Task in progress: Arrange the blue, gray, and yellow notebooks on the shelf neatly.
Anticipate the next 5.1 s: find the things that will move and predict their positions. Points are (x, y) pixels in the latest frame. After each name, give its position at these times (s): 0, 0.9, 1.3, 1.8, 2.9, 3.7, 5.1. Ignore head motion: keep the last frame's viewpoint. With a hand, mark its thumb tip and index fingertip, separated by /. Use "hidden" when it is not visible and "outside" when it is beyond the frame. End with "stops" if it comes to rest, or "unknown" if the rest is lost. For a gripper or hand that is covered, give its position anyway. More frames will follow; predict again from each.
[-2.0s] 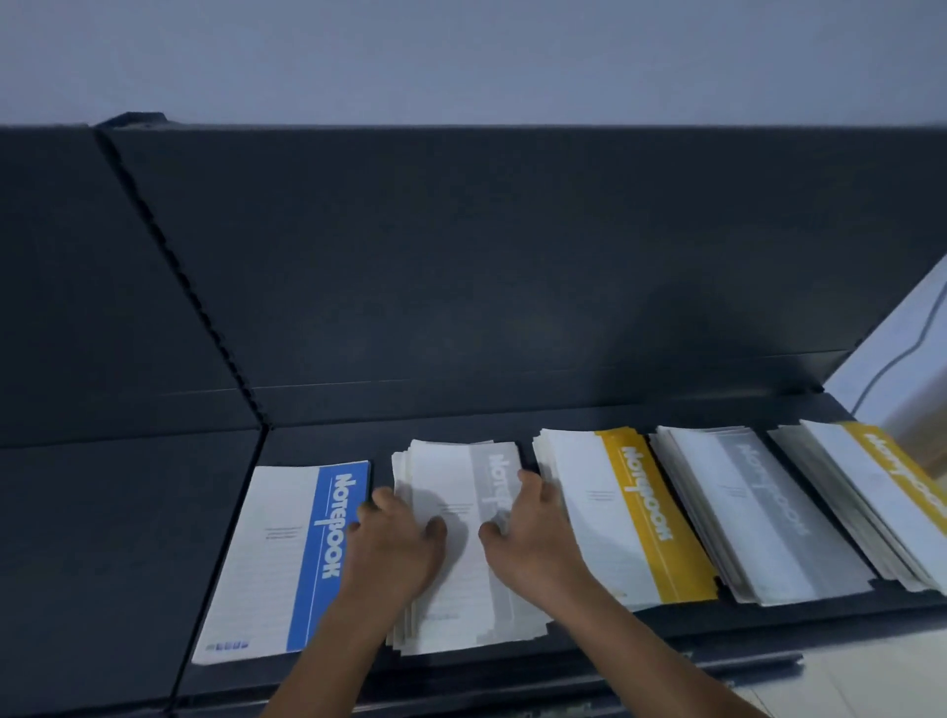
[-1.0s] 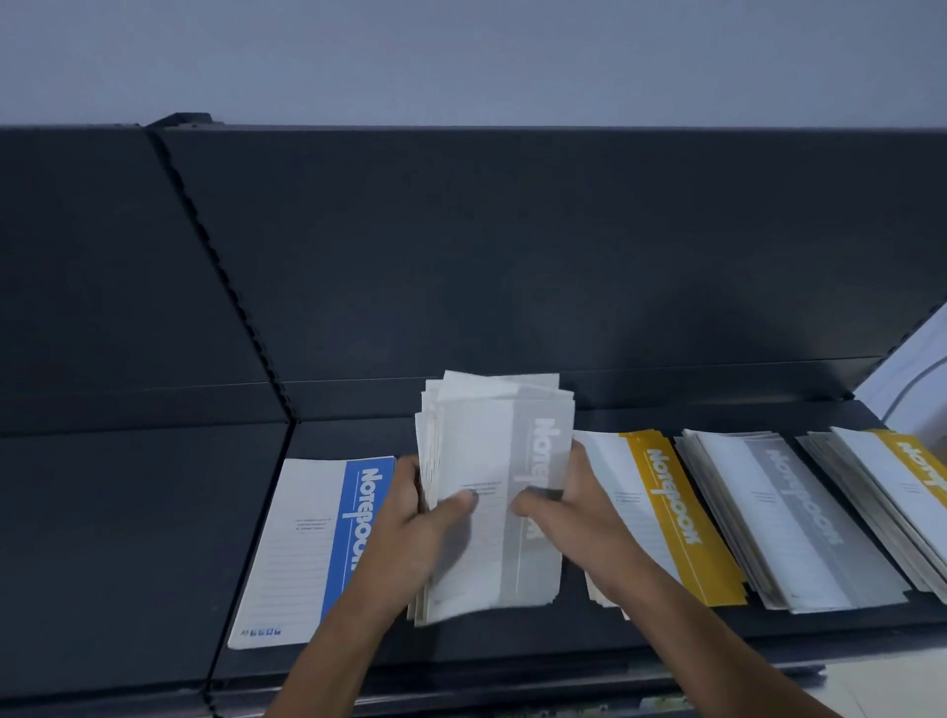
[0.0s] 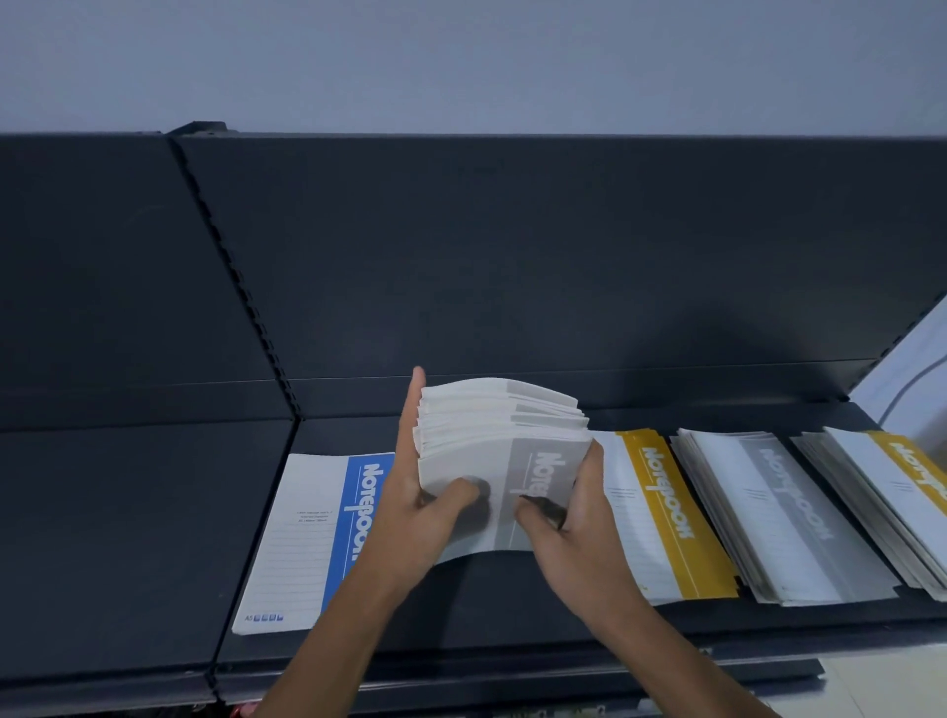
stack of gray-striped notebooks: (500, 474) (493, 481) (487, 524) (486, 522) stops
stack of yellow-striped notebooks: (657, 515) (657, 515) (657, 515) (657, 515) (642, 506) (681, 450) (643, 508)
left hand: (473, 484)/(419, 372) (464, 487)/(443, 452) (468, 492)/(434, 508) (472, 482)/(419, 470) (625, 476)/(567, 463) (660, 441)/(621, 396) (615, 484)/(577, 461)
right hand: (521, 501)/(548, 433) (518, 500)/(538, 450) (514, 517)/(522, 506) (511, 501)/(536, 503) (671, 498)/(666, 462) (685, 465)/(716, 417) (669, 501)/(686, 475)

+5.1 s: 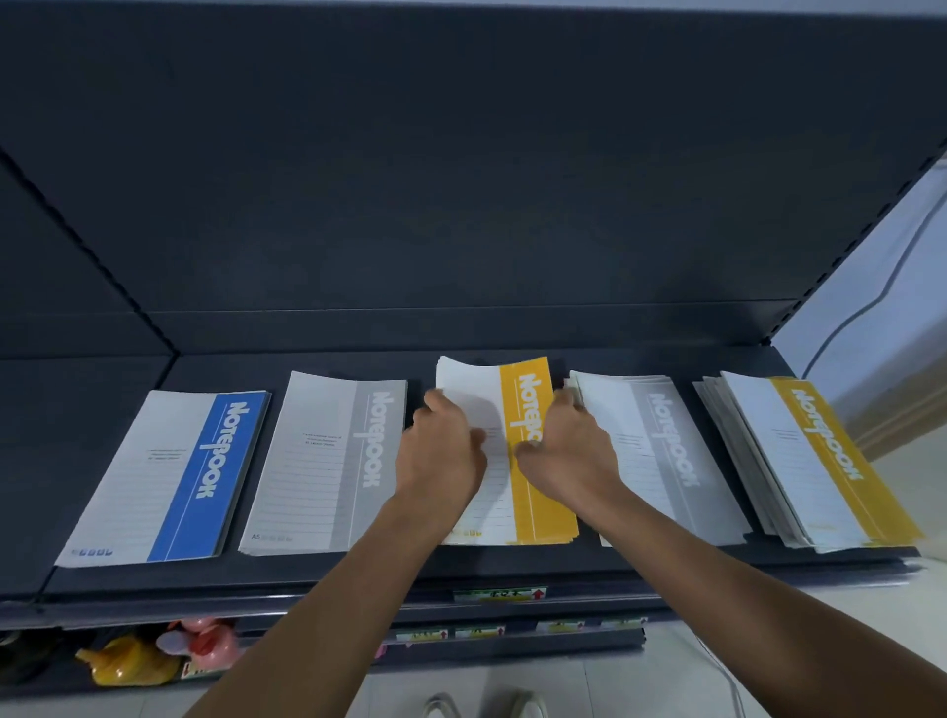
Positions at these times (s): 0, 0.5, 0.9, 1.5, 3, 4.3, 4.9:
stack of yellow-striped notebooks: (503, 452) (499, 456) (489, 453) stops
stack of gray-striped notebooks: (657, 457) (657, 457) (657, 457) (652, 462) (701, 402) (664, 446) (650, 455)
left hand: (475, 427)/(440, 403) (473, 433)/(437, 409) (560, 402)/(527, 353) (635, 431)/(584, 393) (678, 422)/(662, 335) (647, 428)/(598, 409) (633, 436)/(584, 414)
right hand: (528, 445)/(547, 419) (514, 441)/(537, 407) (597, 402)/(614, 371) (672, 437)/(685, 404) (715, 425)/(768, 374) (711, 446)/(717, 431) (691, 449)/(698, 434)

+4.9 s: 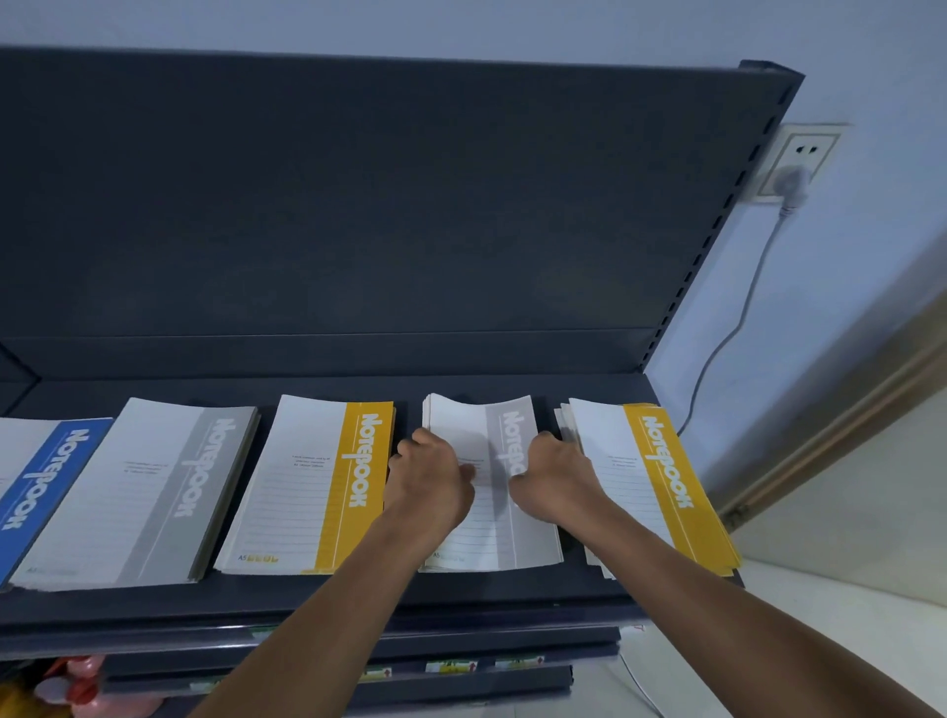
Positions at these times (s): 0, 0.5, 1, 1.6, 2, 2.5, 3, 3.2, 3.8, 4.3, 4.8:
stack of yellow-striped notebooks: (645, 484) (645, 484) (644, 491) (671, 502) (661, 417) (677, 429) (674, 435) (670, 433) (650, 455) (641, 479) (647, 480)
left hand: (469, 463)/(426, 441) (521, 418)/(483, 381) (638, 463)/(588, 425) (673, 470)/(621, 464) (657, 405)/(626, 379) (676, 448)/(644, 385) (670, 445)/(637, 388) (667, 450)/(623, 395) (639, 437)/(594, 421) (635, 455)/(590, 442) (621, 428)/(576, 410)
right hand: (519, 476)/(530, 460) (538, 437)/(558, 407) (664, 460)/(685, 433) (702, 475)/(699, 466) (703, 415)/(704, 387) (702, 452)/(733, 411) (699, 444)/(735, 407) (690, 451)/(729, 407) (691, 456)/(692, 425) (673, 466)/(681, 453) (652, 441)/(680, 398)

